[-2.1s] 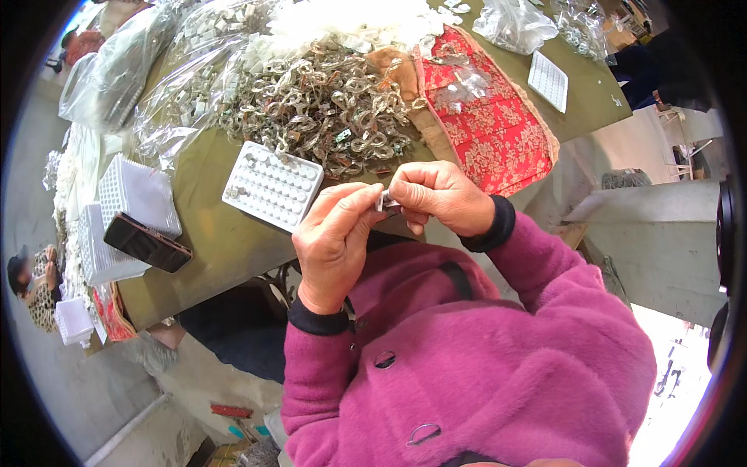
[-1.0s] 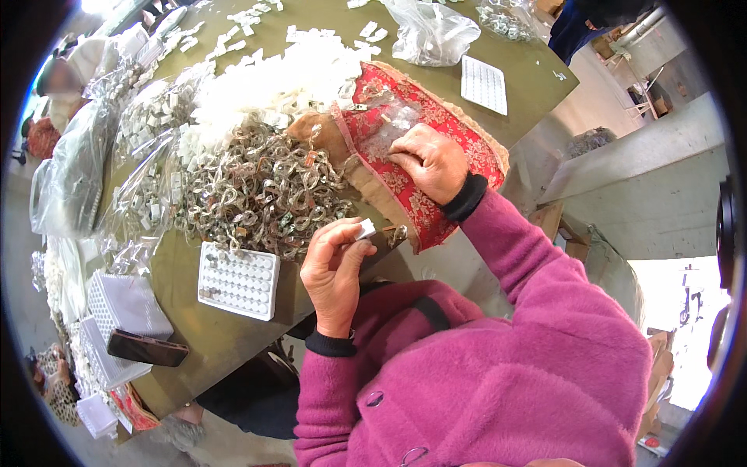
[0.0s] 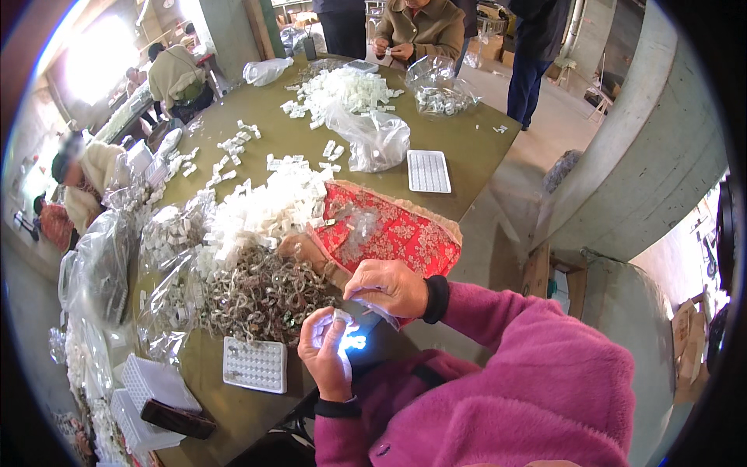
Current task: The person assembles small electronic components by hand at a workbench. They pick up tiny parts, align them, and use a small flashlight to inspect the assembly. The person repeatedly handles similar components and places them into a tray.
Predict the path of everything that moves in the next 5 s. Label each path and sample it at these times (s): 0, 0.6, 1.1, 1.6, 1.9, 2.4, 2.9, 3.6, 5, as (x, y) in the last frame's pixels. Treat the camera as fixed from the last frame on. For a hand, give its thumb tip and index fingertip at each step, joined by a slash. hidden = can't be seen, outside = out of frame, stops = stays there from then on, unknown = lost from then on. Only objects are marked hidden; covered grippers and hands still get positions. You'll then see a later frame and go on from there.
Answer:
left hand: (338, 320)/(332, 310) (334, 324)/(329, 307) (340, 329)/(336, 315) (337, 329)/(334, 315) (336, 328)/(332, 314) (336, 327)/(333, 314) (342, 328)/(346, 318) (171, 314)/(166, 311) (318, 345)/(310, 344)
right hand: (357, 299)/(350, 294) (353, 315)/(348, 310) (356, 325)/(355, 319) (355, 324)/(355, 317) (352, 323)/(354, 316) (351, 322)/(350, 317) (358, 324)/(355, 323) (343, 316)/(340, 314) (298, 307)/(285, 299)

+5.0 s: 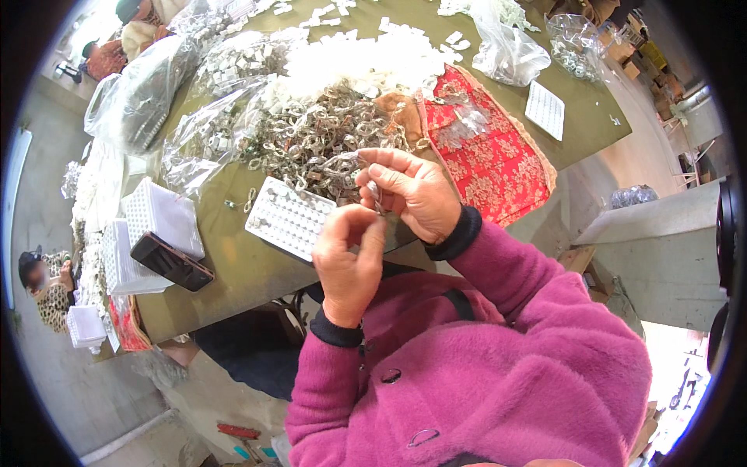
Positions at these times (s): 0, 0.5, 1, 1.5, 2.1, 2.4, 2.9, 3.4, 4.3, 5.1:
coiled LED wire string: (373, 190) (385, 166) (399, 167) (417, 143) (424, 204) (428, 228) (425, 266) (406, 278) (478, 268) (481, 255)
open cardboard box of trays: (578, 257) (578, 257) (578, 257) (578, 257) (578, 257) (578, 257) (578, 257) (578, 257) (578, 257) (573, 300)
left hand: (378, 221)/(370, 217) (378, 196)/(368, 164) (390, 167)/(385, 164) (374, 151)/(357, 131) (418, 222)/(405, 211) (414, 244)/(405, 234) (415, 253)/(415, 248) (397, 259)/(395, 258) (473, 266)/(474, 270) (476, 257)/(476, 252)
right hand: (376, 169)/(361, 156) (407, 175)/(397, 162) (417, 168)/(414, 158) (430, 149)/(423, 144) (438, 180)/(425, 169) (442, 211)/(438, 203) (432, 252)/(434, 243) (415, 271)/(415, 266) (483, 272)/(484, 268) (547, 303)/(562, 307)

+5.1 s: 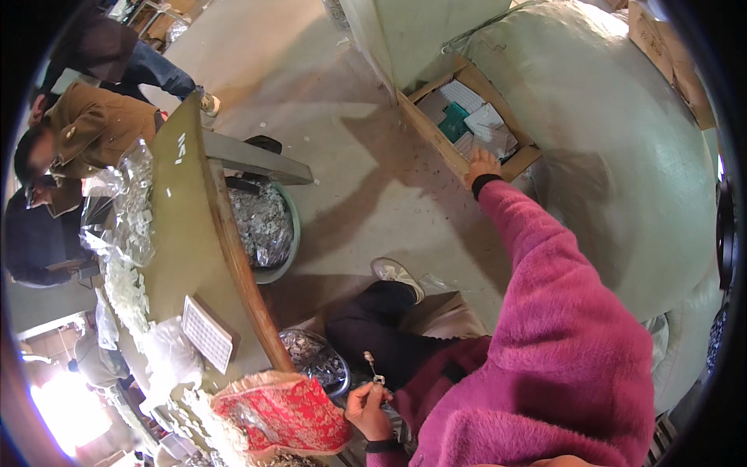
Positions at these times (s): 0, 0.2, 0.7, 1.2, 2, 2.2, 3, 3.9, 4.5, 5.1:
coiled LED wire string: (376, 375) (381, 375) (375, 369) (371, 377) (366, 368) (388, 381) (379, 461) outside outside outside
open cardboard box of trays: (469, 123) (470, 124) (459, 170) (462, 181) (465, 193) stops
left hand: (376, 387)/(371, 385) (378, 385)/(374, 383) (370, 373)/(365, 371) (369, 385)/(365, 384) (370, 379)/(366, 373) (392, 390)/(384, 384) (385, 460)/(373, 466) outside outside outside
right hand: (467, 175)/(476, 147) (466, 181)/(472, 173) (443, 248)/(442, 239) (435, 224)/(439, 218) (362, 357)/(352, 354) (364, 380)/(359, 377) (382, 460)/(378, 456) outside outside outside

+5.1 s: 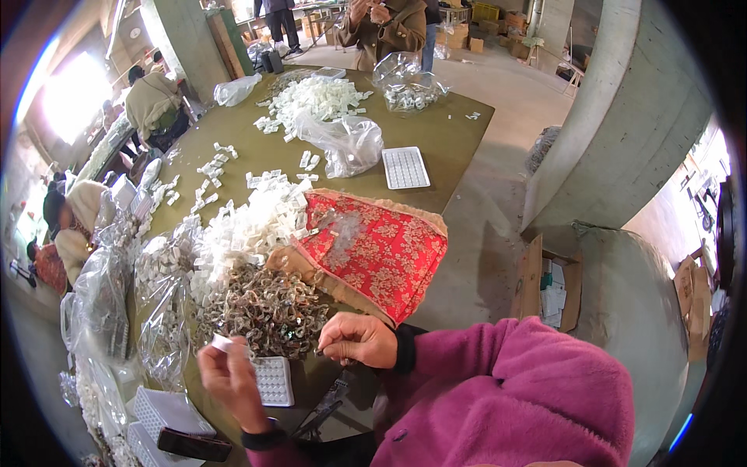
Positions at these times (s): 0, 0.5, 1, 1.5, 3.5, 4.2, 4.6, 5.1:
coiled LED wire string: (320, 350) (341, 365) (347, 380) (341, 387) (351, 387) (311, 391) (314, 399) (326, 399)
white hinged battery case: (222, 343) (326, 378) (333, 387) (326, 391) (316, 393) (297, 408) (296, 419) (311, 398)
silver button cell battery: hidden hidden hidden hidden (240, 368) (256, 382) (267, 391) (311, 405)
left hand: (234, 346)/(234, 349) (345, 369)/(328, 359) (349, 380)/(332, 368) (344, 388)/(332, 374) (318, 395)/(314, 379) (306, 409)/(297, 400) (304, 418)/(296, 410) (332, 402)/(317, 395)
right hand: (328, 351)/(325, 349) (348, 361)/(344, 356) (354, 378)/(350, 374) (358, 385)/(346, 383) (337, 376)/(341, 381) (256, 359)/(253, 355) (284, 385)/(277, 380) (321, 397)/(318, 395)

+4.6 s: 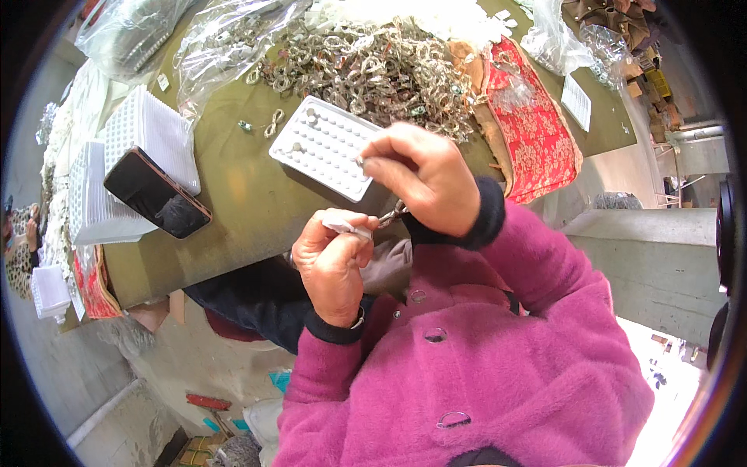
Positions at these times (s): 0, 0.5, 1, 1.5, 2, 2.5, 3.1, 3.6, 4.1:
coiled LED wire string: (393, 214) (412, 223) (433, 228) (434, 230) (432, 239) (440, 246) hidden hidden hidden
white hinged battery case: (345, 225) (394, 210) (415, 204) (423, 217) (415, 212) (417, 217) (408, 216) (417, 220) (418, 222)
silver button cell battery: (360, 161) (410, 218) (433, 215) hidden hidden hidden hidden hidden hidden
left hand: (356, 231)/(359, 214) (412, 232)/(402, 211) (429, 228)/(421, 198) (429, 232)/(425, 205) (423, 236)/(424, 208) (419, 238)/(426, 216) (421, 236)/(413, 210) (422, 243)/(419, 221) (426, 248)/(424, 223)
right hand: (375, 171)/(371, 159) (415, 216)/(408, 212) (439, 220)/(435, 218) (438, 220)/(440, 226) (438, 239)/(432, 218) (443, 218)/(442, 211) (437, 240)/(433, 223) (438, 240)/(437, 230) (444, 241)/(436, 218)

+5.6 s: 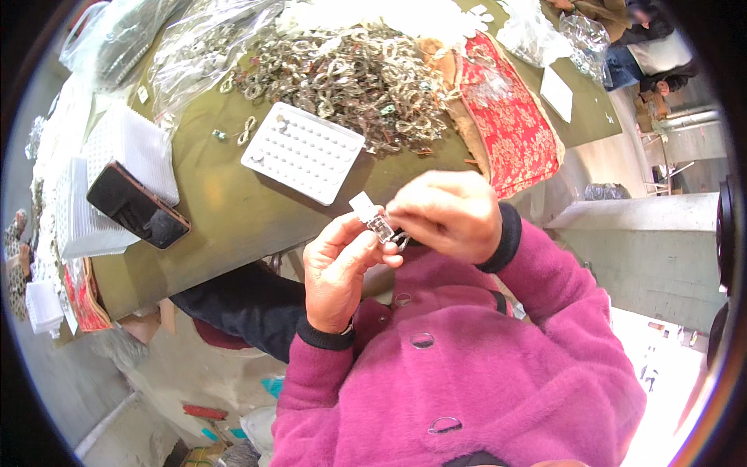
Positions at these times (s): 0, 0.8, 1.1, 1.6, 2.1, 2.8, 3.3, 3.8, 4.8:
coiled LED wire string: (399, 239) hidden hidden hidden hidden (484, 220) (456, 208) (449, 217) (438, 224)
white hinged battery case: (372, 217) (441, 213) (440, 197) (443, 198) (452, 196) (459, 193) (445, 179) (445, 182) (455, 174)
left hand: (368, 233)/(376, 210) (440, 236)/(444, 217) (447, 220)/(445, 198) (448, 209)/(446, 181) (441, 202)/(453, 181) (454, 200)/(463, 178) (441, 191)/(443, 173) (445, 189)/(432, 169) (441, 175)/(443, 154)
right hand: (397, 220)/(398, 208) (447, 228)/(443, 200) (455, 205)/(436, 211) (456, 203)/(448, 219) (461, 201)/(454, 210) (463, 192)/(462, 203) (479, 107)/(480, 104) (484, 124)/(482, 115) (471, 177)/(478, 169)

